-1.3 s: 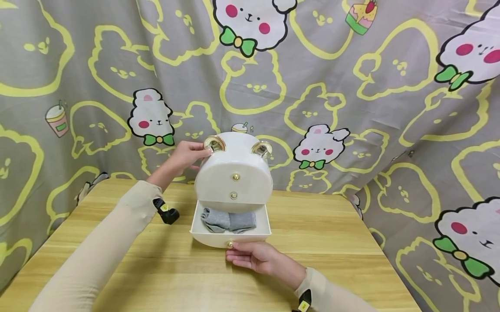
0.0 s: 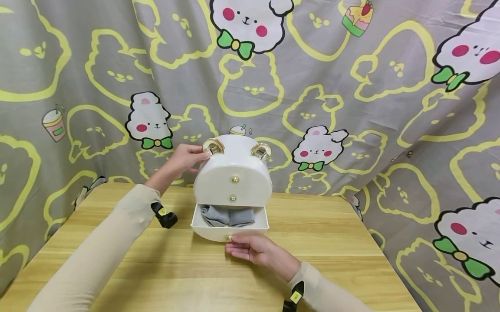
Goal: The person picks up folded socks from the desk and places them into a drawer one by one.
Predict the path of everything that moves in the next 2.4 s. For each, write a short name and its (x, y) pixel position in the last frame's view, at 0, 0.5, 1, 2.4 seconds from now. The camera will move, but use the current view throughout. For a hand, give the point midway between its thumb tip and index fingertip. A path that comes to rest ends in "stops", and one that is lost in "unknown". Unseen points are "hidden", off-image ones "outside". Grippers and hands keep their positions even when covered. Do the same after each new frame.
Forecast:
white drawer with gold knob: (230, 229) (231, 219) (230, 216) (230, 212)
right hand: (229, 240) (231, 229) (230, 224) (230, 217)

